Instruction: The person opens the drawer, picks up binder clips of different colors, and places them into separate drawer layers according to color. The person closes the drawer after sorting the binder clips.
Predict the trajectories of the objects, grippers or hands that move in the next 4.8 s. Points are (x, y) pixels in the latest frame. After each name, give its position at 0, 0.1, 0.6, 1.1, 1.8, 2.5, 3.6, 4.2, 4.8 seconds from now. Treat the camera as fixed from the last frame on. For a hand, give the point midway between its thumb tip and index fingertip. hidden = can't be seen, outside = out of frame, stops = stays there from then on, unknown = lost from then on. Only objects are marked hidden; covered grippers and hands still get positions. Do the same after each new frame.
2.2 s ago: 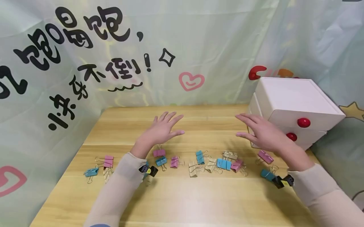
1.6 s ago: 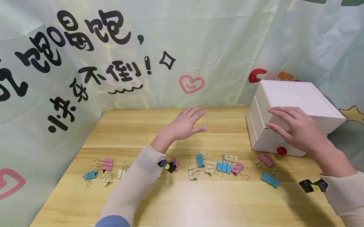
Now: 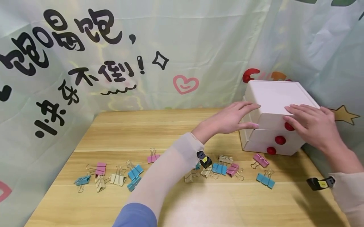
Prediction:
white three-drawer box with red knobs: (276, 117) (274, 117) (258, 114) (255, 116) (252, 116) (236, 115) (214, 113) (200, 112) (189, 113)
white top drawer with red knob: (286, 123) (283, 122) (267, 120) (265, 122) (262, 122) (242, 121) (217, 118) (201, 118) (189, 118)
left hand: (263, 116) (264, 115) (261, 112) (254, 112) (250, 112) (231, 111) (206, 107) (190, 106) (178, 106)
right hand: (291, 112) (288, 112) (269, 111) (278, 110) (282, 109) (259, 110) (232, 107) (216, 106) (203, 107)

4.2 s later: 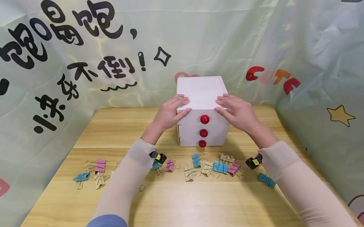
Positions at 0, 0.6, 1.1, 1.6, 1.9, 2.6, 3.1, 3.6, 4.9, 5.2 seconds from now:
white three-drawer box with red knobs: (203, 112) (192, 112) (185, 112) stops
white top drawer with red knob: (204, 117) (192, 118) (185, 117) (186, 117) (186, 117) (185, 117) (185, 119) (185, 122) (186, 129) (185, 128)
left hand: (193, 105) (180, 104) (172, 105) (175, 108) (183, 116) (191, 120) (191, 122) (191, 129) (192, 148) (183, 145)
right hand: (220, 105) (207, 106) (201, 106) (201, 103) stops

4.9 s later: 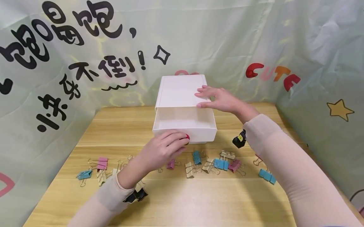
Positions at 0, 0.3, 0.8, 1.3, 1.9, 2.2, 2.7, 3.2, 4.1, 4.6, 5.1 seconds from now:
blue binder clip: (138, 165) (138, 165) (138, 165) (138, 165) (138, 165) (138, 165) (138, 165) (138, 164) (140, 154) (140, 145) (137, 128)
left hand: (191, 145) (181, 142) (158, 140) (147, 143) (144, 160) (141, 162) (138, 165) (136, 167) (137, 158) (136, 148) (132, 133)

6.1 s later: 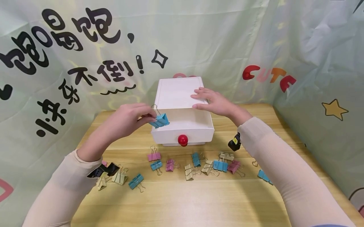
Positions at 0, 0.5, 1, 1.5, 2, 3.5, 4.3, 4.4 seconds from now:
blue binder clip: (160, 121) (165, 126) stops
left hand: (157, 121) (167, 121) (169, 122) (159, 128) (145, 135) (161, 167) (161, 171) (161, 172)

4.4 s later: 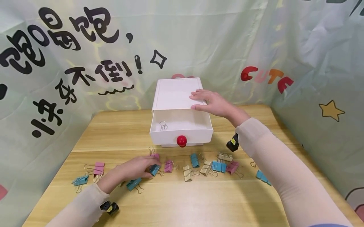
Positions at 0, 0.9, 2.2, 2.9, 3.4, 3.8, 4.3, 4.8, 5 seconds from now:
blue binder clip: (155, 170) (146, 161) (135, 128) (151, 119) (167, 120) (175, 122) (179, 128) stops
left hand: (159, 173) (151, 162) (139, 129) (156, 120) (174, 122) (182, 124) (182, 125) (176, 125) (171, 126)

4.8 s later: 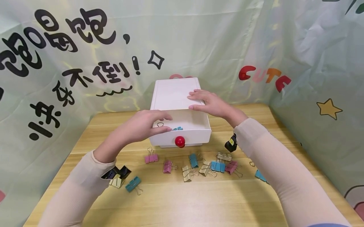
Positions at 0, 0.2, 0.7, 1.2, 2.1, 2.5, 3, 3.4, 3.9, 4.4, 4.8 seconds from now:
left hand: (173, 125) (168, 127) (155, 134) (147, 142) (142, 174) (140, 183) (140, 190) (141, 187) (141, 184) (142, 187) (145, 187)

